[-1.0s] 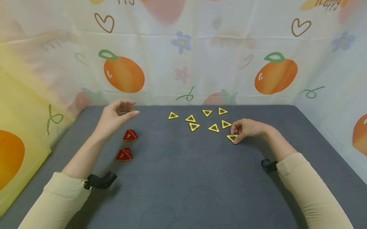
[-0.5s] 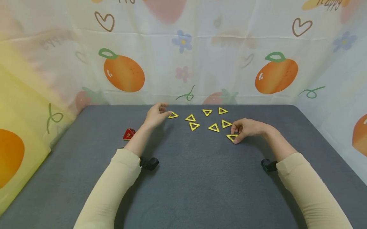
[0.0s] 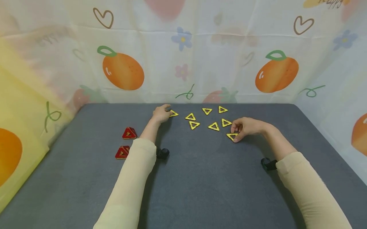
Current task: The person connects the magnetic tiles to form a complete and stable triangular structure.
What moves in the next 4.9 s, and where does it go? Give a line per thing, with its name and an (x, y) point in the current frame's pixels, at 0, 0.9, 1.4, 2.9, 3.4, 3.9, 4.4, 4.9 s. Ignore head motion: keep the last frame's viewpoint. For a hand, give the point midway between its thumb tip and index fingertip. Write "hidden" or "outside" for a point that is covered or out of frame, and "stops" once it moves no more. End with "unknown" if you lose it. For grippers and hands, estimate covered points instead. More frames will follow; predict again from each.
yellow and red triangular magnetic tile: (174, 114) (174, 115) (173, 115) (200, 152) (214, 161) stops
left hand: (168, 108) (170, 112) (170, 114) (197, 148) (211, 156) (211, 158) (208, 160) (208, 160)

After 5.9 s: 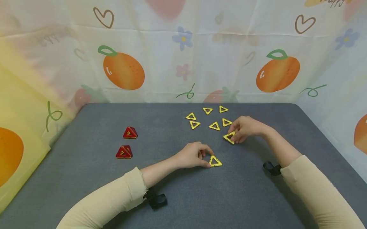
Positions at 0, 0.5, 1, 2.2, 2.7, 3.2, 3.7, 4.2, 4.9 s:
yellow and red triangular magnetic tile: (230, 137) (223, 148) (220, 154) stops
left hand: (208, 160) (209, 160) (208, 161) (207, 161) (206, 160) (200, 141) (190, 122) (191, 124) (190, 125)
right hand: (225, 137) (219, 147) (216, 154) (213, 161) stops

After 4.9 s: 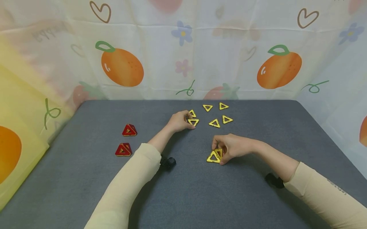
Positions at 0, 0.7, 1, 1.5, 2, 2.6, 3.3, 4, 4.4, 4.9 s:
yellow and red triangular magnetic tile: (193, 123) (194, 125) (199, 131) (205, 145) (208, 151) (208, 152) (213, 153) stops
left hand: (190, 123) (190, 124) (194, 130) (199, 144) (203, 151) (205, 152) (210, 155) (211, 155) (209, 156) (205, 144)

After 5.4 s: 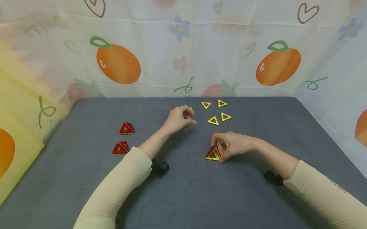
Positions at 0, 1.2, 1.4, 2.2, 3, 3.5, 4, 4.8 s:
yellow and red triangular magnetic tile: hidden (190, 111) (190, 111) (189, 113) (191, 117) (206, 124) (214, 138) (216, 152)
left hand: (192, 119) (188, 107) (188, 108) (187, 111) (192, 119) (203, 125) (212, 137) (214, 149)

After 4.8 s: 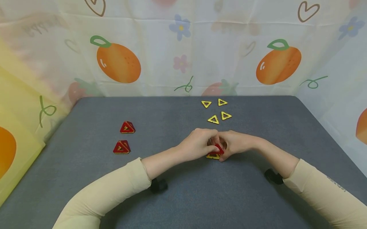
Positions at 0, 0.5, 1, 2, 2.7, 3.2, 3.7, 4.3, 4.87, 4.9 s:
yellow and red triangular magnetic tile: (216, 151) (215, 152) (215, 153) (214, 152) (214, 153) (213, 151) (206, 144) (190, 128) (170, 121) (169, 121)
left hand: (215, 148) (212, 151) (211, 152) (208, 155) (207, 156) (206, 155) (200, 147) (185, 130) (165, 122) (164, 122)
right hand: (213, 153) (212, 153) (213, 154) (215, 156) (215, 156) (214, 154) (207, 147) (190, 130) (170, 121) (169, 121)

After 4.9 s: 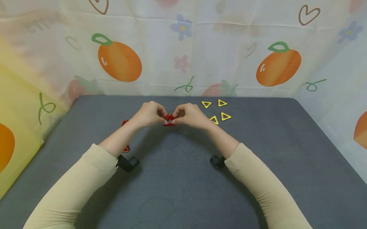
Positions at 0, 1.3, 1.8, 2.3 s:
yellow and red triangular magnetic tile: (169, 120) (148, 122) stops
left hand: (164, 121) (142, 121) (143, 122) (147, 116)
right hand: (170, 120) (148, 122) stops

